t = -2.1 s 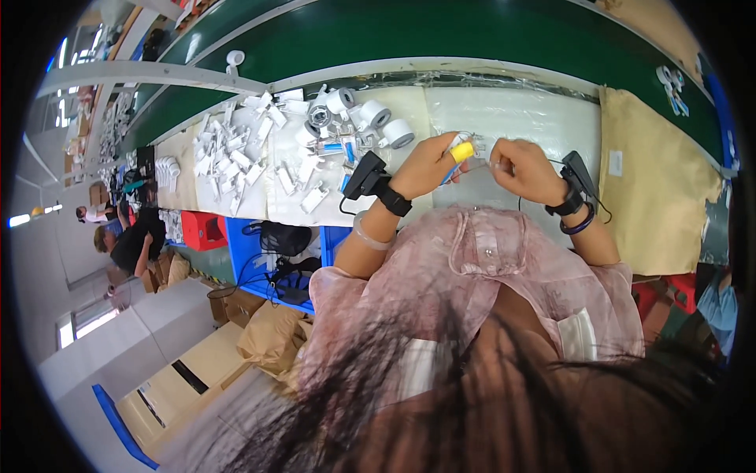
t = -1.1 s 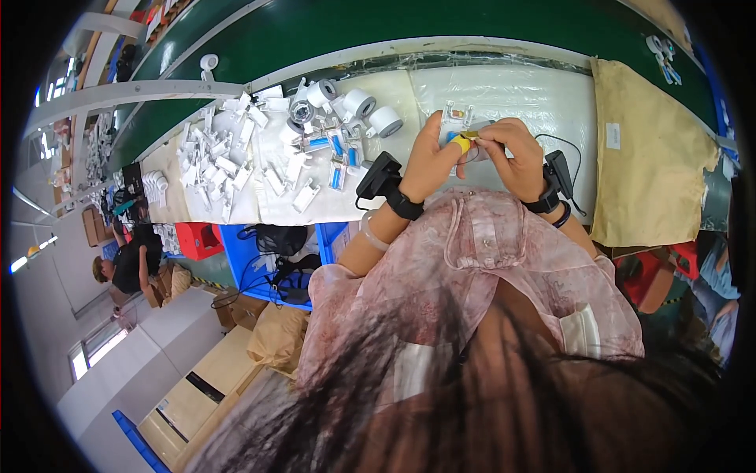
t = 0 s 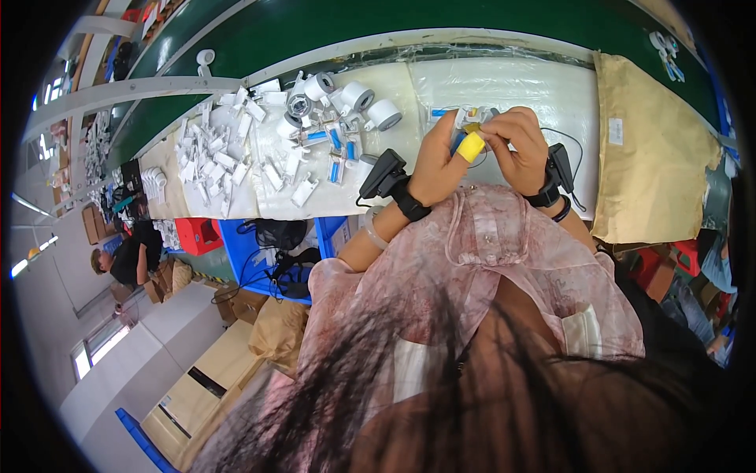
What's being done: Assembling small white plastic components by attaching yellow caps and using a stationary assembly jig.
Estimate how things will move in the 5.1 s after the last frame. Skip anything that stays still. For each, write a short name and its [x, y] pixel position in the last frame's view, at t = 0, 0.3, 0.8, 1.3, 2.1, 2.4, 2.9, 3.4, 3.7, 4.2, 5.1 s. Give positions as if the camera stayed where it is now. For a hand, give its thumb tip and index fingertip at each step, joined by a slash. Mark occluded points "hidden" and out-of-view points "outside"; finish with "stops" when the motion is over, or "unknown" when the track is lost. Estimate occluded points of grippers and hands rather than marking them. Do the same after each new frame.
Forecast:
white mini fan assembly with blue battery: [470, 128] [468, 127] [464, 135] [387, 152] hidden hidden hidden hidden hidden [369, 164] [369, 164]
white mini fan assembly with blue battery: [664, 54] [664, 54] [664, 54] [664, 54] [664, 54] [664, 54] [657, 52] [641, 36] [610, 3] [510, 64] [450, 182]
white mini fan assembly with blue battery: [675, 58] [675, 58] [675, 58] [675, 58] [675, 58] [675, 58] [672, 56] [661, 51] [623, 27] [541, 86] [495, 106]
left hand: [469, 143]/[474, 122] [473, 136]/[472, 122] [461, 143]/[468, 135] [352, 147]/[348, 134] [366, 124]/[363, 112] [369, 101]/[363, 88] [400, 53]/[400, 42] [395, 70]/[399, 61] [405, 123]/[407, 115] [492, 116]/[476, 82] [469, 174]/[472, 154]
right hand: [486, 135]/[486, 127] [485, 135]/[485, 126] [479, 144]/[478, 138] [500, 135]/[500, 129] [648, 57]/[653, 56] [653, 61]/[660, 59] [654, 58]/[670, 57] [637, 33]/[643, 41] [612, 6]/[612, 14] [516, 48]/[517, 64] [478, 167]/[466, 139]

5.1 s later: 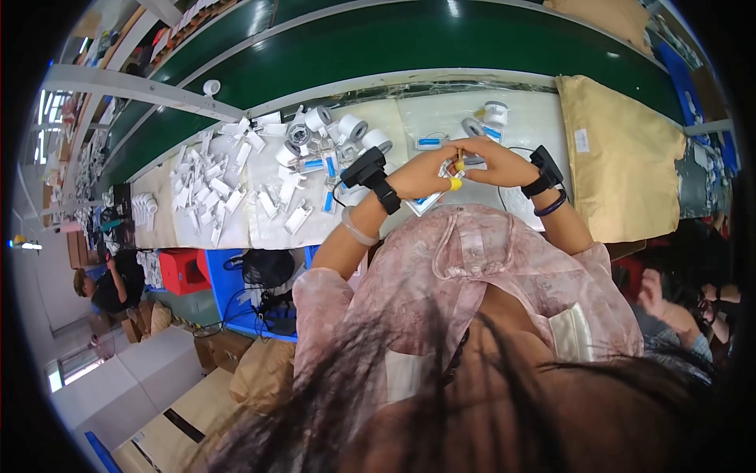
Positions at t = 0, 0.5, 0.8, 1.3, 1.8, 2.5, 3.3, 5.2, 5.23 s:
white mini fan assembly with blue battery: [442, 183] [437, 177] [432, 154] [438, 155] [444, 154] [445, 155] [443, 157] [303, 194] [303, 194]
left hand: [457, 185]/[458, 167] [429, 173]/[427, 145] [436, 169]/[431, 148] [430, 164]/[440, 144] [440, 169]/[445, 149] [444, 170]/[444, 148] [441, 166]/[440, 158] [362, 160]/[359, 145] [378, 160]/[379, 144]
right hand: [465, 176]/[453, 152] [466, 182]/[455, 177] [460, 162]/[466, 160] [456, 161]/[455, 154] [460, 162]/[459, 155] [459, 162]/[458, 155] [453, 166]/[452, 158] [472, 148]/[468, 135] [470, 153]/[465, 138]

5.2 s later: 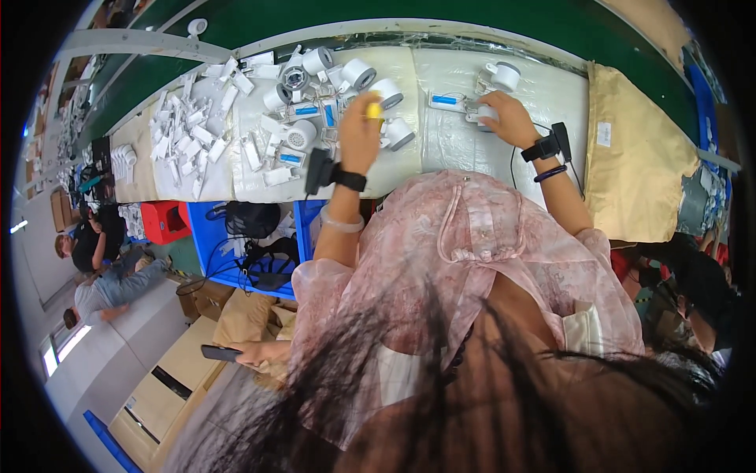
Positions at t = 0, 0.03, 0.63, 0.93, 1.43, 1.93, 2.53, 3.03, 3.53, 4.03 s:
white mini fan assembly with blue battery: [463, 106] [462, 106] [480, 119] [488, 119] [485, 125] stops
left hand: [365, 115]/[364, 97] [384, 116]/[386, 98] [458, 127]/[466, 106] [468, 131]/[472, 109] [467, 136]/[467, 117] [463, 136]/[467, 119] stops
right hand: [488, 115]/[485, 99] [484, 119]/[482, 102] [497, 119]/[489, 112] [511, 107]/[492, 107] [511, 106]/[486, 111] [508, 108]/[484, 115] stops

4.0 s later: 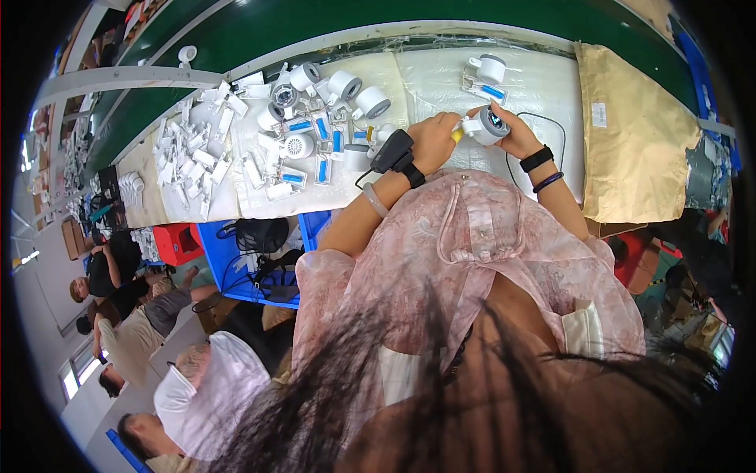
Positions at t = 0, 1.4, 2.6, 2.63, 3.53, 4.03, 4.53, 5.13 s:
white mini fan assembly with blue battery: [475, 125] [318, 97] [319, 111] stops
white mini fan assembly with blue battery: [488, 78] [481, 78] [455, 134] [457, 135] [446, 126] stops
left hand: [452, 136]/[458, 119] [312, 111]/[298, 91] [432, 130]/[435, 125] [429, 131]/[432, 125] [434, 143]/[442, 114] [444, 143]/[446, 122] stops
right hand: [494, 102]/[472, 113] [490, 100]/[497, 85] [459, 135]/[463, 137] [459, 137]/[463, 139] [461, 133]/[459, 126] stops

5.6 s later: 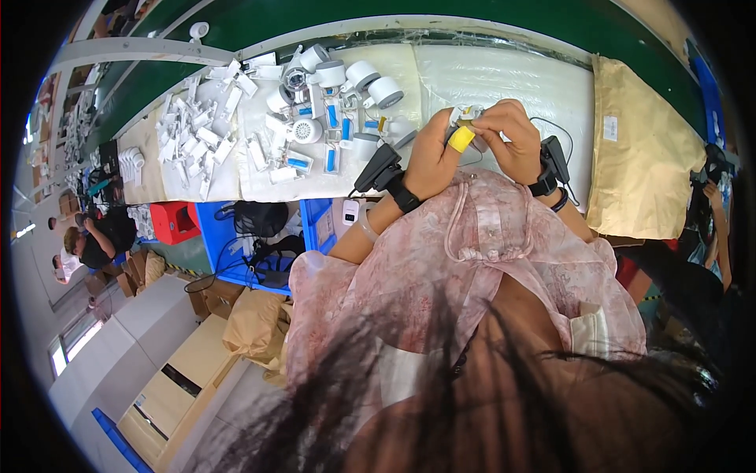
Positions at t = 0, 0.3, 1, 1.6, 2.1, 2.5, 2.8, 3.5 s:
white mini fan assembly with blue battery: [468, 123] [469, 124] [468, 130] [462, 128] [458, 127] [446, 131] [441, 130] [360, 111]
left hand: [466, 135]/[464, 119] [461, 136]/[462, 122] [458, 133]/[464, 128] [458, 129]/[449, 115] [453, 132]/[440, 119] [437, 141]/[427, 126] [419, 144]/[410, 128] [332, 108]/[307, 95]
right hand: [478, 130]/[477, 124] [480, 132]/[477, 126] [478, 138]/[477, 131] [474, 123]/[463, 107] [469, 124]/[460, 108] [458, 131]/[453, 107] [449, 133]/[447, 103] [447, 119]/[441, 105]

